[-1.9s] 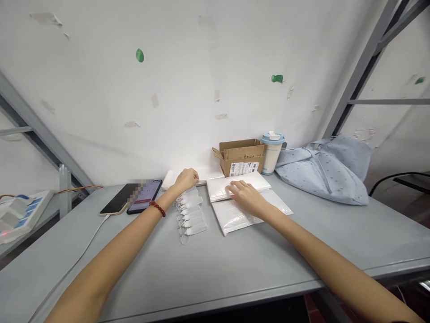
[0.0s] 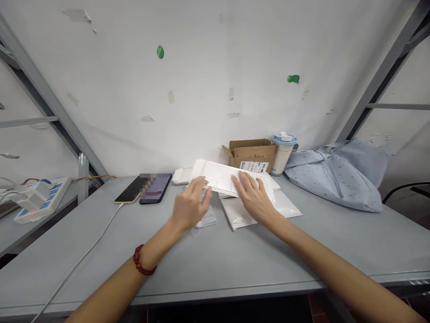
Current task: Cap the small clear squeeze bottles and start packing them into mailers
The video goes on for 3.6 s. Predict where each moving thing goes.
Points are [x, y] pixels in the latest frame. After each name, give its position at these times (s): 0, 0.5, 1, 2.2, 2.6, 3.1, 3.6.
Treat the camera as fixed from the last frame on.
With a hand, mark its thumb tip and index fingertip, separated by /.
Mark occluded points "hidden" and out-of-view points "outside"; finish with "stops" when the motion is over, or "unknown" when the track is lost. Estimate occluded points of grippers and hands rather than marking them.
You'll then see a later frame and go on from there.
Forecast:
white bubble mailer: [232, 179] [238, 187] [247, 198] [258, 196] [258, 197] [253, 198] [253, 198]
small clear squeeze bottle: hidden hidden hidden [199, 190] [210, 193] [199, 186] [197, 185]
left hand: [208, 189]/[209, 182] [207, 188]/[208, 182] [223, 205]/[221, 207] [196, 194]/[194, 197] [205, 191]/[202, 194] [194, 187]/[195, 189] [191, 199]/[186, 204]
right hand: [247, 189]/[233, 177] [246, 194]/[228, 181] [235, 210]/[223, 186] [241, 199]/[233, 181] [241, 199]/[233, 182] [239, 201]/[230, 183] [239, 202]/[230, 184]

